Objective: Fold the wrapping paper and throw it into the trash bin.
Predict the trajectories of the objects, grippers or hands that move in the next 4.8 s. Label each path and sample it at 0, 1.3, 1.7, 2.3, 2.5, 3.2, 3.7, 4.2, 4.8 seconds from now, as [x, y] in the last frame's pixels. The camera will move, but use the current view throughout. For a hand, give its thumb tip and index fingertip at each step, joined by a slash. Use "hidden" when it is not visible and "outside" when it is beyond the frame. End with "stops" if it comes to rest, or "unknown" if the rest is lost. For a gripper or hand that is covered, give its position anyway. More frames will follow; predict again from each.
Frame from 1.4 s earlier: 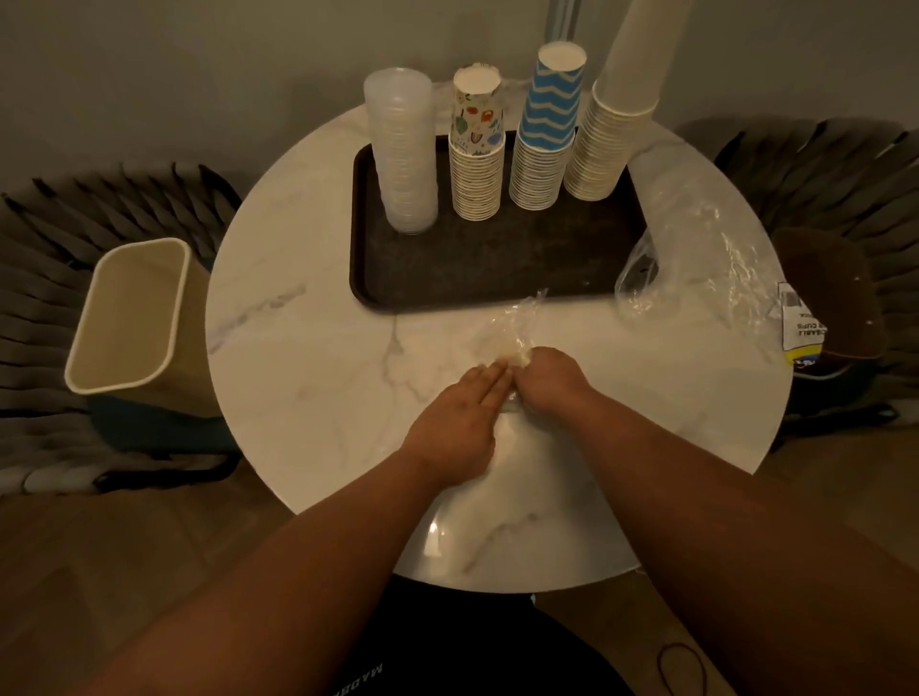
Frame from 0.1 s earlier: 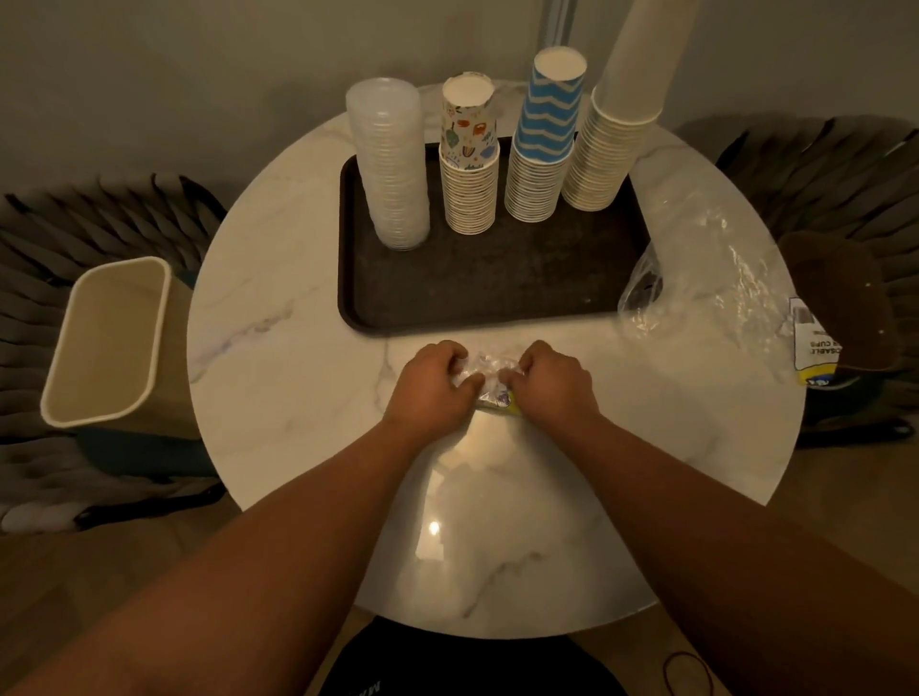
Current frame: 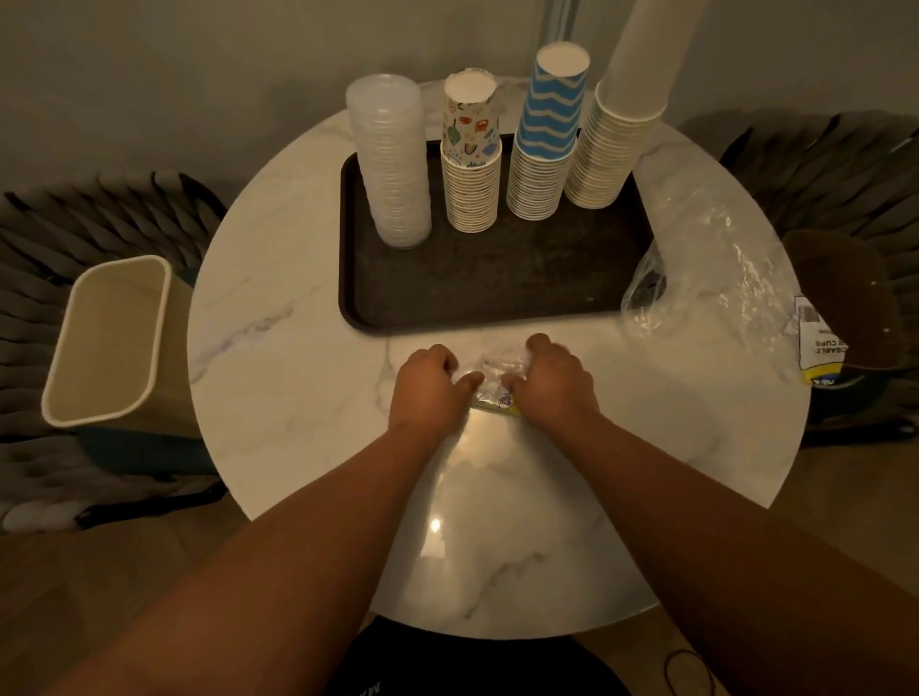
clear plastic wrapper with yellow label: [494, 383] [82, 329] hidden hidden hidden hidden hidden hidden hidden
large clear plastic bag with label: [718, 267] [718, 267] [718, 267] [718, 267] [718, 267] [718, 267] [718, 267] [593, 432] [481, 398]
left hand: [475, 372]/[455, 372] [56, 316]/[67, 321] unknown
right hand: [509, 369]/[527, 349] [117, 274]/[147, 266] [160, 288]/[169, 286] [171, 294]/[187, 291] [156, 295]/[194, 291] [450, 317]/[445, 315] [755, 377]/[775, 351] [664, 333]/[677, 318] [525, 292]/[524, 262]

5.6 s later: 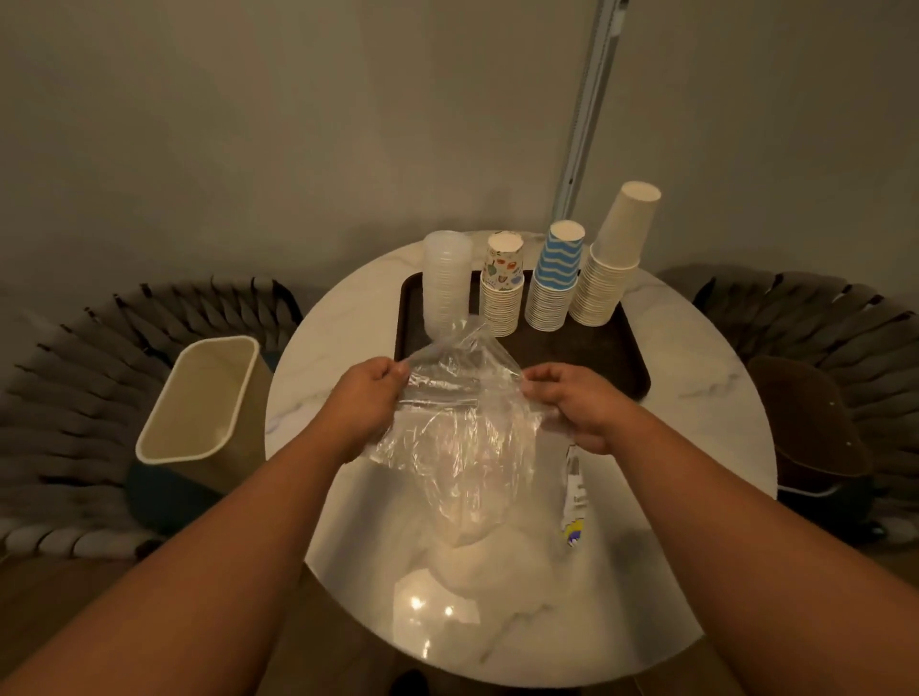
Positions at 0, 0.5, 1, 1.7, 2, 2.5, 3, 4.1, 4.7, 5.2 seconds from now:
large clear plastic bag with label: [465, 431] [517, 469] [489, 389] [479, 477] [492, 473] [493, 478] [493, 480] [501, 470] [507, 470] [543, 473]
left hand: [403, 362]/[408, 389] [463, 418]/[468, 422] [456, 426]/[461, 403] [440, 540]/[445, 537] [447, 482]/[438, 467] [464, 530]/[471, 512] [462, 473]/[452, 469] [466, 444]/[461, 435] [465, 470]/[467, 436] [527, 510]/[506, 501]
right hand: [517, 390]/[511, 382] [527, 404]/[532, 403] [527, 408]/[516, 385] [512, 527]/[518, 536] [535, 490]/[556, 494] [519, 538]/[526, 498] [529, 481]/[550, 477] [539, 455]/[554, 462] [549, 489]/[556, 451] [521, 520]/[518, 521]

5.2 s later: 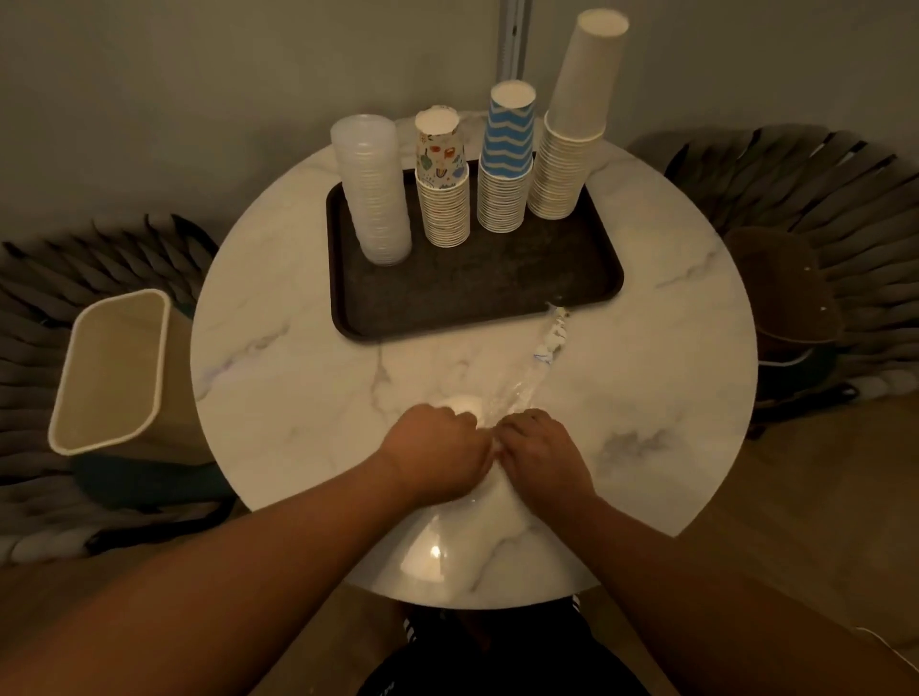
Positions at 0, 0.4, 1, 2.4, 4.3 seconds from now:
large clear plastic bag with label: [517, 390] [537, 381] [544, 373] [539, 340] hidden
left hand: [500, 439]/[478, 431] [521, 421]/[520, 423] [517, 443]/[531, 409] [539, 341]/[539, 344] [191, 398]/[197, 404]
right hand: [496, 447]/[494, 447] [544, 391]/[538, 406] [556, 377]/[562, 367] [556, 324]/[545, 336] [169, 327]/[183, 332]

